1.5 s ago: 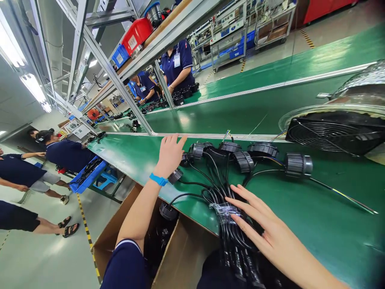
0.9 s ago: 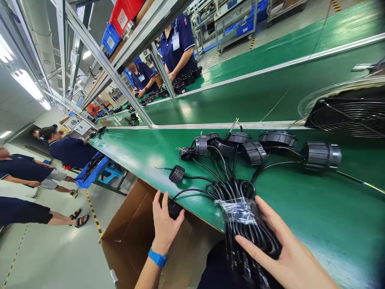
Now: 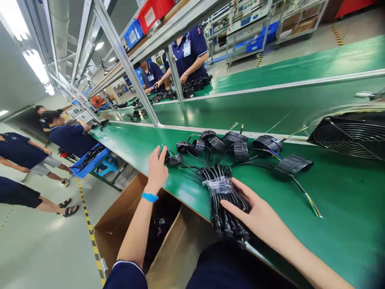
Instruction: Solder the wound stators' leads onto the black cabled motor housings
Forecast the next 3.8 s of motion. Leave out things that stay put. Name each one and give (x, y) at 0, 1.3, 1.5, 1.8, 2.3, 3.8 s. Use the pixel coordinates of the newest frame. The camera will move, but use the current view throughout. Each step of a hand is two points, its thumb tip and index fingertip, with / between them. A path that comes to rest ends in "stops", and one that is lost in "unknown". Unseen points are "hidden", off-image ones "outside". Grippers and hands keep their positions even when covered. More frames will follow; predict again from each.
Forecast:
left hand: (163, 167)/(168, 150) (219, 211)/(204, 182) (222, 213)/(204, 182) (226, 216)/(203, 184) (222, 211)/(205, 183) (222, 210)/(204, 182)
right hand: (222, 198)/(231, 180) (228, 179)/(227, 183) (227, 180)/(227, 184) (225, 182)/(230, 188) (235, 178)/(233, 177) (247, 171)/(243, 176)

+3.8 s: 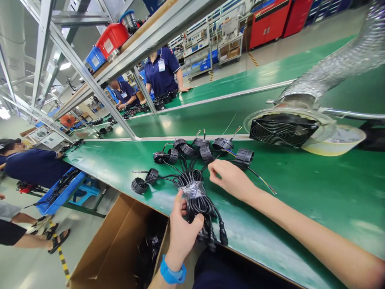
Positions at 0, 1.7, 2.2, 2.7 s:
bundle of black cabled motor housings: (192, 185) hidden hidden (176, 189)

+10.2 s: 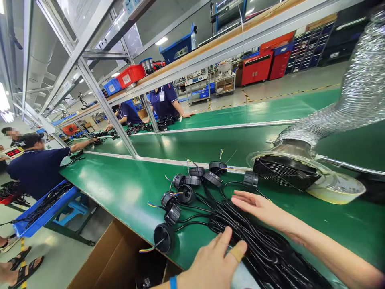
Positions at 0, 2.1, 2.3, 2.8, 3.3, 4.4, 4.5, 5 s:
bundle of black cabled motor housings: (223, 217) (199, 202) (199, 200) (196, 199) (197, 193) (195, 195) stops
small blue bin of black sleeves: hidden (145, 126) (157, 146) (163, 153) (166, 148) stops
left hand: outside/(244, 245) (134, 136)/(136, 138) (146, 156)/(148, 157) (153, 163)/(151, 161) (168, 162)/(168, 160) (166, 159)/(168, 158) (166, 158)/(167, 157) (184, 147)/(182, 144)
right hand: (230, 199)/(229, 193) (218, 162)/(212, 165) (214, 160)/(213, 165) (205, 155)/(210, 163) (209, 152)/(207, 157) (198, 153)/(195, 156) (198, 154)/(195, 155) (194, 150)/(192, 155)

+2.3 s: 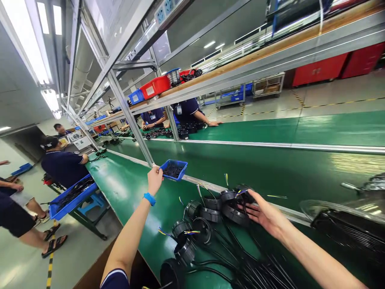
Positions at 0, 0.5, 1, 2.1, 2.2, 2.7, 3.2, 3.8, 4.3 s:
bundle of black cabled motor housings: (220, 237) (215, 234) (218, 227) (214, 223) stops
small blue bin of black sleeves: (173, 170) (181, 175) (185, 170) stops
black round motor housing with leads: hidden (230, 188) (235, 186) (228, 186) (227, 186) (223, 186) stops
left hand: (161, 170)/(163, 171) (168, 177)/(167, 175) (185, 178)/(186, 175) (184, 174)/(185, 173) (184, 174)/(185, 172) (207, 168)/(204, 163) (208, 170)/(208, 163) (213, 172)/(210, 165) (209, 167)/(204, 162)
right hand: (246, 190)/(244, 196) (232, 181)/(239, 191) (239, 178)/(236, 183) (223, 177)/(219, 178) (224, 178)/(220, 177) (219, 174)/(216, 178) (218, 176)/(216, 180) stops

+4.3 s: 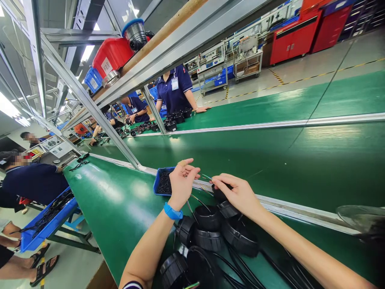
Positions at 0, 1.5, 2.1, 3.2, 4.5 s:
black round motor housing with leads: (221, 192) (221, 191) (220, 192) (240, 183) (246, 184)
left hand: (200, 168)/(193, 161) (209, 175)/(210, 173) (209, 180)/(208, 171) (170, 179)/(170, 179) (165, 171)/(168, 174)
right hand: (213, 179)/(211, 187) (213, 178)/(211, 186) (214, 181)/(207, 172) (230, 174)/(241, 185) (208, 189)/(209, 195)

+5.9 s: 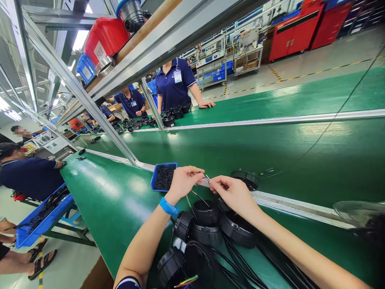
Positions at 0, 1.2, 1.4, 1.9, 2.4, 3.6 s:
left hand: (206, 175)/(205, 173) (205, 171)/(201, 175) (206, 171)/(201, 175) (207, 172)/(201, 175) (204, 178)/(201, 181) (206, 173)/(203, 174)

